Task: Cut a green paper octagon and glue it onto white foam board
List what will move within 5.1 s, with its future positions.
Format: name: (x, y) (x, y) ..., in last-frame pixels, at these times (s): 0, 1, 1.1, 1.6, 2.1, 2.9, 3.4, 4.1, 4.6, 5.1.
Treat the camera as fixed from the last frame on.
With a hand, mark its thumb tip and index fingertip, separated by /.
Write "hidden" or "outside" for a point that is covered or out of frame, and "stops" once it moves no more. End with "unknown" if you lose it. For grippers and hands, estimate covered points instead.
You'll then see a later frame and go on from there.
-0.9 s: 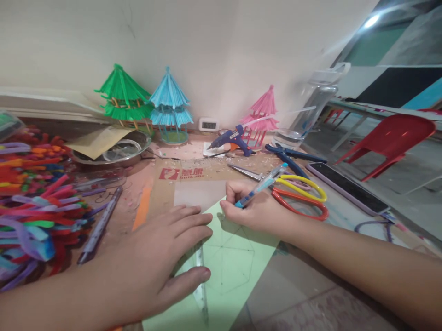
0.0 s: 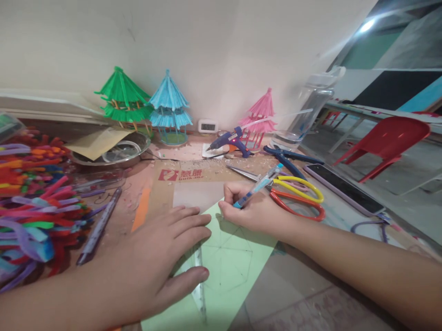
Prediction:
light green paper sheet: (217, 274) (216, 272) (217, 273) (214, 250) (211, 238) (218, 248) stops
clear plastic triangle ruler: (198, 265) (197, 271) (198, 271) (195, 229) (196, 230) (205, 234) (203, 236) (207, 247) (209, 249) (212, 249)
blue and clear pen: (257, 188) (236, 215) (237, 212) (239, 216) (238, 216) (236, 216) (238, 217) (295, 215) (270, 192) (269, 191)
left hand: (202, 267)/(210, 239) (196, 266)/(199, 264) (195, 266)/(201, 261) (193, 235)/(194, 219) (200, 264)/(205, 267) (192, 235)/(196, 221) (182, 218)/(194, 220) (199, 248)/(203, 251) (197, 250)/(206, 248) (195, 250)/(211, 248)
right hand: (221, 204)/(234, 208) (222, 203)/(224, 194) (222, 201)/(226, 193) (228, 198)/(234, 195) (229, 196)/(236, 193) (235, 199)/(235, 194) (235, 201)/(234, 195) (242, 182)/(232, 194) (225, 187)/(217, 205) (224, 189)/(218, 203)

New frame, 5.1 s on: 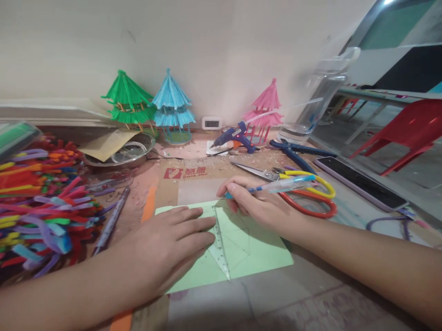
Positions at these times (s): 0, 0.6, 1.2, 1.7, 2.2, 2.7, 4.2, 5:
left hand: (198, 245)/(214, 244) (198, 244)/(218, 242) (206, 250)/(218, 238) stops

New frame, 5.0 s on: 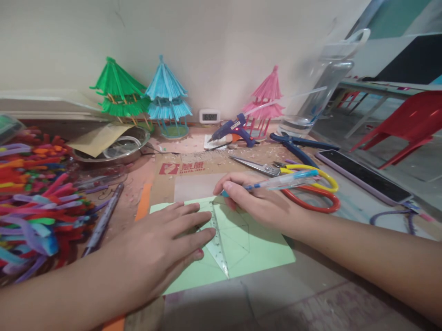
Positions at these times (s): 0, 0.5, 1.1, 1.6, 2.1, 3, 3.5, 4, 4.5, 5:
blue and clear pen: (271, 183) (271, 183) (269, 183) (269, 182) (269, 181) (272, 187) (259, 182) (254, 184) stops
right hand: (222, 184)/(218, 198) (224, 185)/(217, 197) (223, 184)/(216, 195) (223, 184)/(216, 192) (222, 183)/(219, 191) (224, 194)/(229, 192) (221, 197)/(226, 201) stops

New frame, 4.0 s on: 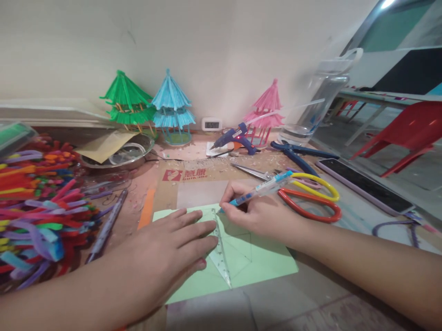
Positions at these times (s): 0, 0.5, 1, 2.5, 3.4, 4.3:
left hand: (208, 253)/(217, 245) (207, 250)/(216, 246) (204, 254)/(217, 248) (203, 253)/(217, 247) (198, 250)/(216, 246) (204, 250)/(216, 246)

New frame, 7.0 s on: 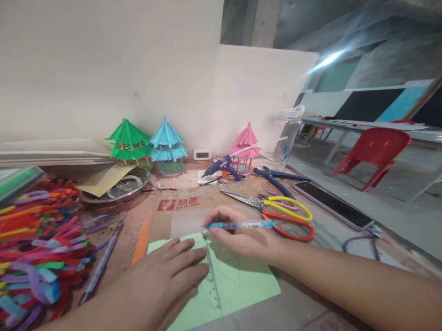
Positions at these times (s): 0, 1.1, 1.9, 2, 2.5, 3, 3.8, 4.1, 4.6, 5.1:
clear plastic triangle ruler: (209, 274) (203, 284) (204, 283) (205, 283) (206, 281) (178, 262) stops
blue and clear pen: (240, 225) (240, 218) (240, 218) (240, 218) (238, 216) (238, 217) (237, 220) (240, 222) (238, 218) (240, 217)
left hand: (189, 280)/(210, 274) (199, 281)/(210, 276) (198, 281)/(209, 276) (197, 281)/(209, 276) (191, 281)/(210, 276) (190, 271)/(179, 259) (187, 275)/(192, 269) (188, 272)/(192, 267) stops
right hand: (210, 231)/(207, 228) (216, 233)/(220, 238) (215, 233)/(220, 238) (215, 233)/(220, 238) (213, 229)/(218, 235) (210, 227)/(210, 231) (208, 230)/(209, 233) (208, 233)/(207, 230) (210, 230)/(215, 233) (214, 233)/(218, 236)

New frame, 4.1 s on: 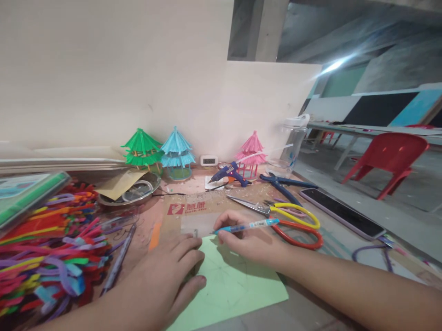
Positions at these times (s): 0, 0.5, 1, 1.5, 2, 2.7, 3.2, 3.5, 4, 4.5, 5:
light green paper sheet: (218, 280) (218, 280) (218, 280) (218, 280) (218, 280) (218, 280) (218, 280) (221, 276) (232, 270) (236, 282) (239, 278)
clear plastic triangle ruler: (194, 258) (194, 258) (194, 258) (194, 258) (194, 258) (194, 258) (194, 258) (194, 258) (199, 262) (202, 268) (203, 266)
blue and clear pen: (248, 226) (246, 222) (248, 222) (246, 223) (245, 220) (245, 249) (248, 234) (250, 237) (253, 231) (252, 228) (252, 238)
left hand: (199, 273)/(202, 269) (201, 272)/(203, 266) (202, 272)/(203, 268) (201, 272)/(204, 268) (197, 272)/(204, 268) (193, 272)/(202, 265) (192, 271)/(202, 266) (196, 277)/(203, 259) (192, 265)/(204, 249) (195, 272)/(207, 258) (198, 274)/(209, 260)
right hand: (217, 236)/(216, 233) (219, 233)/(224, 236) (223, 236)/(227, 239) (222, 237)/(226, 240) (218, 230)/(221, 234) (232, 247)/(228, 233) (229, 231)/(226, 219) (230, 234)/(230, 228) (237, 228)/(235, 229) (231, 234)/(230, 231) (231, 238)/(229, 233)

